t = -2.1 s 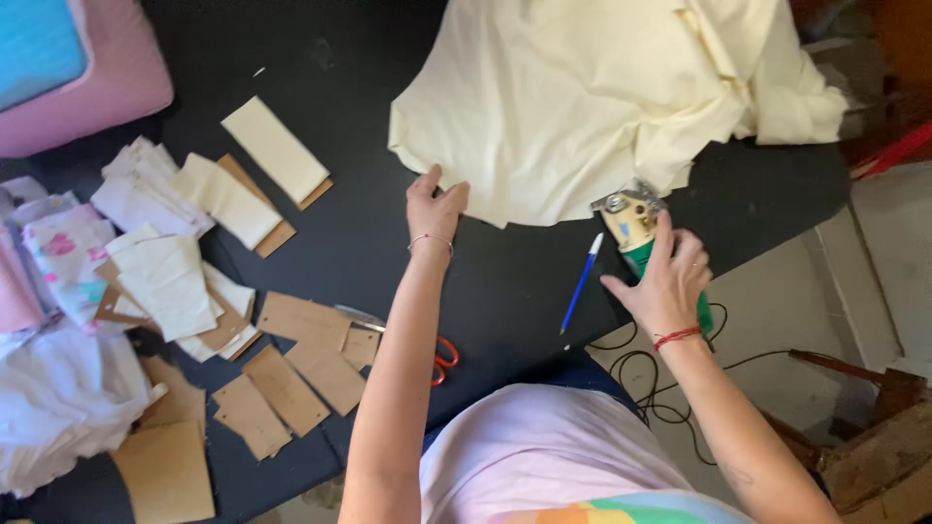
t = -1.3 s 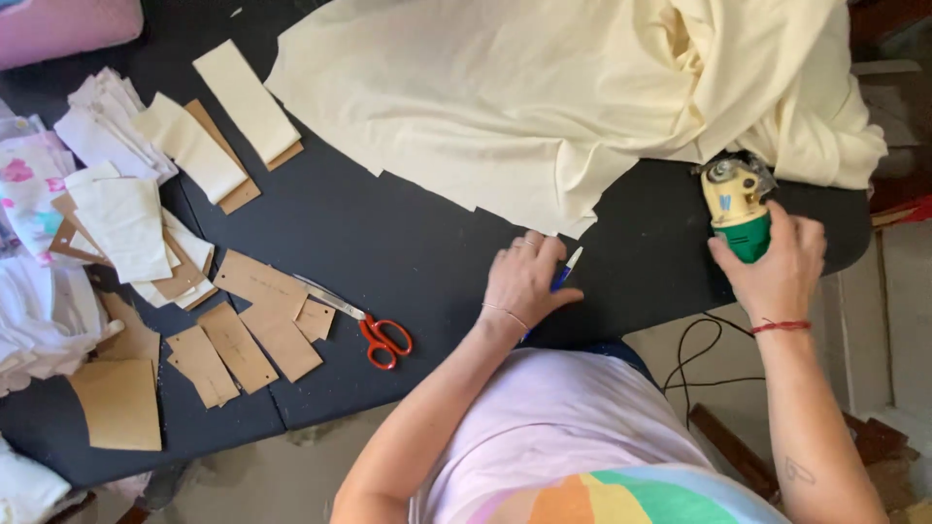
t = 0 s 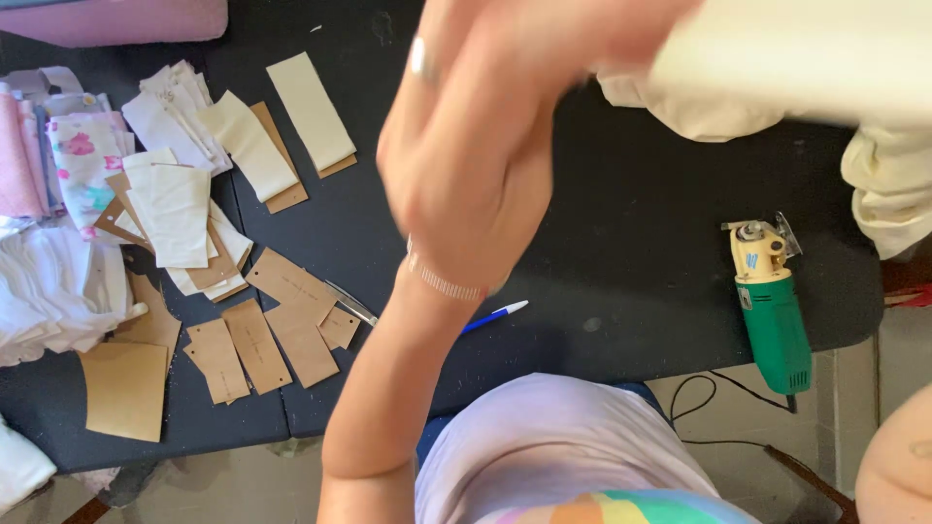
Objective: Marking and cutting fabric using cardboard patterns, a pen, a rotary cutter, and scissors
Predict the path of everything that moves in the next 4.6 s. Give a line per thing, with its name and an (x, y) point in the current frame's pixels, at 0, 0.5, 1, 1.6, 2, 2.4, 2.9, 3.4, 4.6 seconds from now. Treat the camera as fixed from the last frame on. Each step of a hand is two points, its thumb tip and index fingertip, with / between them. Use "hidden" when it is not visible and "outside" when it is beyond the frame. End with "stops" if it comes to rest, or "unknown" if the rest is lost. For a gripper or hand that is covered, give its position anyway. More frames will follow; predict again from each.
large cream fabric: (786, 73) (784, 85) (696, 177) (629, 173) (620, 145) (616, 145) (623, 149) (611, 149) (543, 182)
blue pen with white cap: (488, 319) (488, 319) (488, 319) (488, 319) (488, 319) (488, 319) (488, 319) (488, 319) (460, 303)
left hand: (511, 48)/(611, 43) (509, 50)/(550, 25) (478, 309)/(493, 315) (474, 272)/(474, 267) (468, 218)/(470, 212) (468, 203)/(487, 194) (472, 198)/(495, 186) (559, 243)/(557, 197) (310, 353)/(275, 355)

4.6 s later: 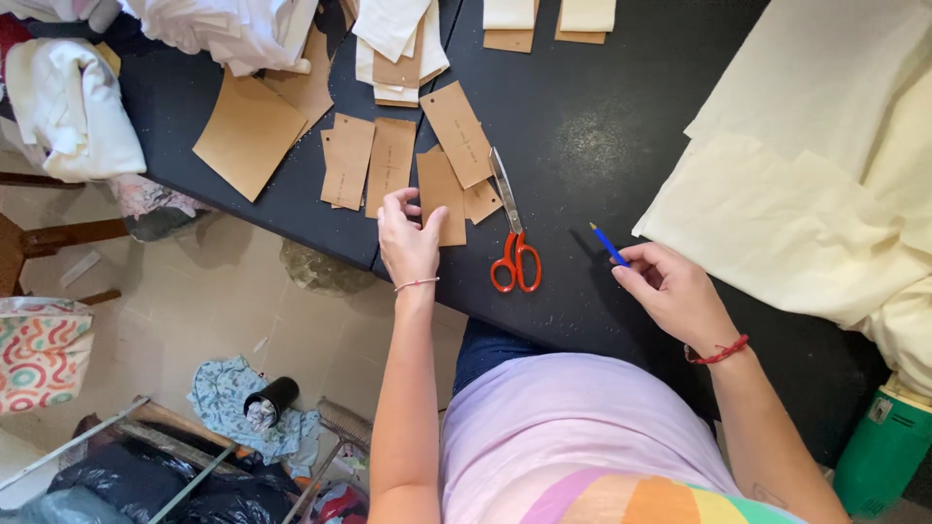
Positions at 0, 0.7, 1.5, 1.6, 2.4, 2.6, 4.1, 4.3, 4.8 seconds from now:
large cream fabric: (815, 182) (815, 182) (815, 182) (815, 182) (915, 209) (906, 214) (869, 236) (862, 237) (851, 233)
blue pen with white cap: (615, 253) (667, 267) (678, 270) (685, 269) (759, 245) (751, 244) (812, 298) (811, 298) (778, 255)
plain rectangular cardboard pattern: (441, 196) (614, 262) (632, 251) (639, 249) (721, 212) (712, 211) (744, 225) (744, 225) (734, 226)
labelled rectangular cardboard pattern: (347, 162) (347, 162) (342, 166) (343, 165) (445, 151) stops
left hand: (444, 213)/(414, 195) (593, 250)/(600, 265) (368, 199)/(319, 177) (369, 198)/(322, 177) (642, 236)/(651, 224) (658, 234)/(663, 213) (671, 248)/(664, 240) (673, 244)/(660, 239) (685, 244)/(680, 231)
right hand: (619, 275)/(619, 259) (626, 261)/(624, 254) (657, 257)/(650, 252) (662, 258)/(657, 250) (738, 225)/(747, 218) (728, 228)/(741, 220) (799, 313)/(805, 319) (798, 314)/(804, 320) (747, 255)/(762, 234)

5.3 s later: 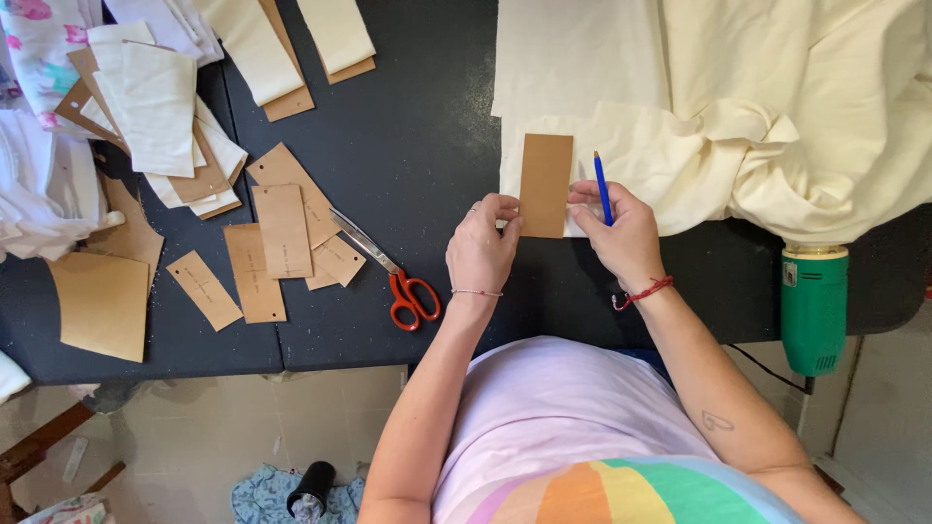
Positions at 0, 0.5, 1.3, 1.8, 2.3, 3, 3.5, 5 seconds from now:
blue pen with white cap: (603, 196) (604, 193) (604, 161) (526, 173) (568, 87) (634, 143) (584, 244) (580, 279)
plain rectangular cardboard pattern: (545, 185) (543, 183) (535, 182) (535, 168) (537, 174) (543, 160) (544, 160) (555, 175)
labelled rectangular cardboard pattern: (282, 230) (282, 230) (282, 230) (282, 230) (282, 230) (282, 230) (282, 230) (459, 235)
left hand: (518, 223)/(515, 210) (514, 223)/(512, 200) (556, 236)/(562, 199) (556, 239)/(562, 210) (550, 221)/(552, 191) (548, 180)/(563, 152) (548, 182)/(561, 148) (433, 238)/(417, 223)
right hand: (577, 210)/(577, 186) (575, 208)/(576, 186) (556, 161)/(545, 154) (503, 201)/(504, 197) (533, 107)/(535, 117) (594, 138)/(589, 131) (567, 222)/(568, 212) (539, 278)/(532, 259)

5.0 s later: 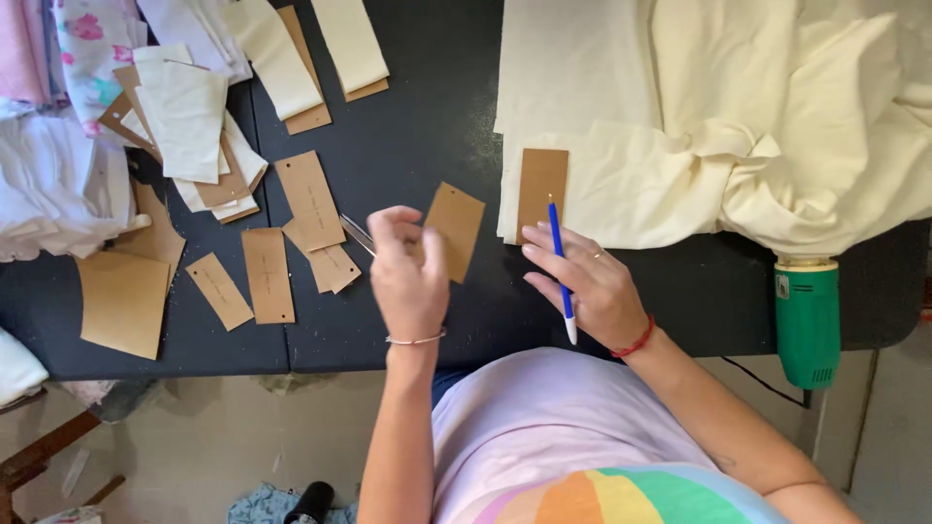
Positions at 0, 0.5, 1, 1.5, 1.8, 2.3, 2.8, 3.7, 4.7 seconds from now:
green electric rotary cutter: (807, 316) (807, 316) (807, 316) (807, 316) (807, 316) (807, 316) (807, 316) (807, 316) (805, 294)
blue pen with white cap: (562, 269) (629, 241) (636, 206) (630, 203) (639, 199) (662, 160) (659, 157) (674, 180) (672, 290)
labelled rectangular cardboard pattern: (453, 231) (561, 229) (588, 203) (585, 200) (584, 199) (586, 200) (586, 202) (584, 198) (585, 194)
left hand: (428, 234)/(414, 219) (543, 237)/(532, 226) (543, 214)/(556, 202) (549, 219)/(568, 209) (562, 216)/(570, 208) (576, 216)/(592, 195) (569, 223)/(596, 198) (583, 216)/(598, 192) (576, 230)/(601, 208)
right hand: (525, 269)/(517, 249) (584, 237)/(596, 219) (606, 210)/(625, 172) (600, 206)/(618, 173) (604, 201)/(628, 167) (630, 148)/(632, 144) (629, 144)/(630, 144) (648, 157)/(647, 157) (800, 306)/(826, 310)

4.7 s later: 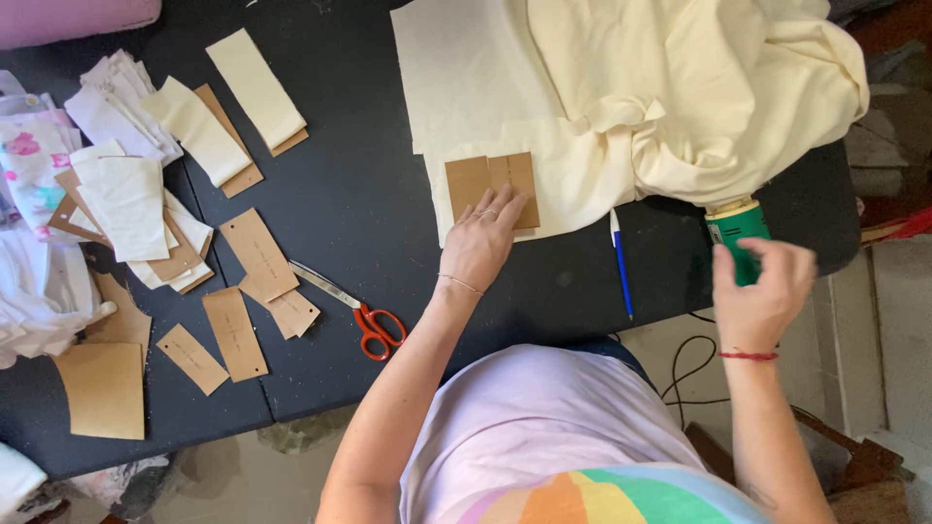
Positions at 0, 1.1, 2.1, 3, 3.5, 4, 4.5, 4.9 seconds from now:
large cream fabric: (626, 105) (626, 105) (601, 142) (585, 131) (579, 123) (584, 127) stops
green electric rotary cutter: (740, 236) (619, 374) (458, 318) (429, 258) (421, 214) (515, 342) (508, 310) (496, 291)
plain rectangular cardboard pattern: (467, 189) (458, 203) (295, 218) stops
labelled rectangular cardboard pattern: (514, 189) (348, 205) stops
left hand: (504, 223)/(522, 199) (437, 226)/(434, 216) (429, 246)/(423, 243) (421, 249)/(413, 251) (415, 252)/(407, 252) (420, 251)/(423, 248) (460, 259)/(466, 241) (461, 260)/(466, 244)
right hand: (724, 247)/(744, 245) (611, 377)/(606, 357) (427, 324)/(478, 300) (394, 258)/(452, 243) (385, 223)/(445, 202) (490, 350)/(526, 325) (476, 320)/(524, 297) (462, 300)/(513, 278)

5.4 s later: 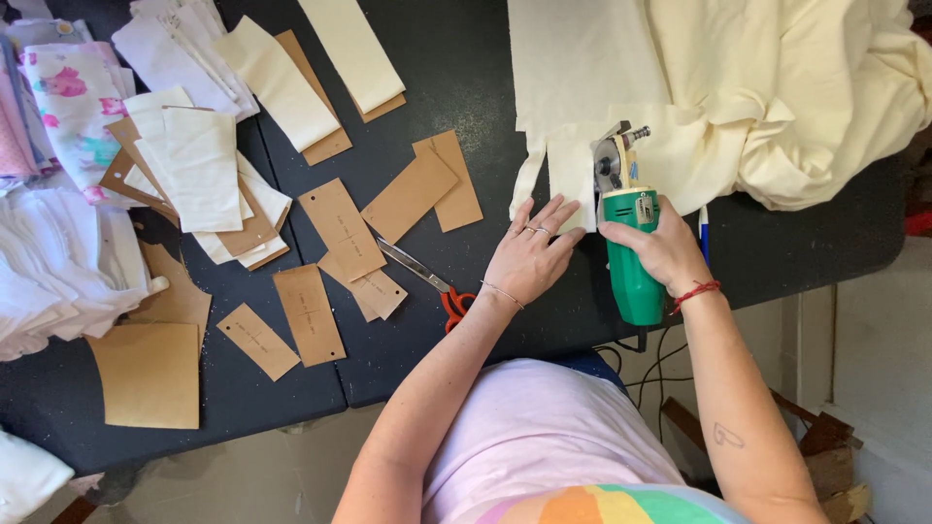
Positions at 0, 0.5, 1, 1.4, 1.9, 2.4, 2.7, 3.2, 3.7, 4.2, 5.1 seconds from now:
large cream fabric: (714, 105) (709, 71) (696, 67) (689, 61) (688, 69) (674, 90) (674, 90) (674, 90) (674, 90) (674, 90) (735, 111)
green electric rotary cutter: (631, 226) (671, 184) (670, 116) (650, 114) (612, 119) (671, 224) (687, 274) (680, 289) (693, 296) (700, 314) (686, 284)
plain rectangular cardboard pattern: (409, 195) (409, 195) (409, 195) (409, 195) (409, 195) (409, 195) (409, 195) (434, 164) (217, 154) (235, 145) (235, 145)
small cut cream fabric rectangle: hidden (572, 178) (573, 183) (572, 185) (574, 190) (498, 263) (377, 192) (426, 188) (245, 193) (254, 191) (254, 191)
left hand: (572, 246)/(582, 231) (571, 223)/(566, 230) (572, 220)/(565, 226) (571, 221)/(563, 229) (570, 224)/(567, 231) (487, 245)/(484, 245) (380, 196)/(375, 206) (426, 210)/(388, 186) (259, 187)/(155, 176) (613, 214)/(622, 201) (609, 237)/(632, 222)
right hand: (593, 226)/(628, 211) (662, 212)/(667, 180) (689, 154)/(662, 113) (671, 148)/(640, 112) (635, 151)/(608, 110) (664, 254)/(662, 209) (664, 296)/(677, 256) (657, 311)/(673, 274) (670, 313)/(687, 273) (677, 328)/(699, 301) (655, 287)/(684, 269)

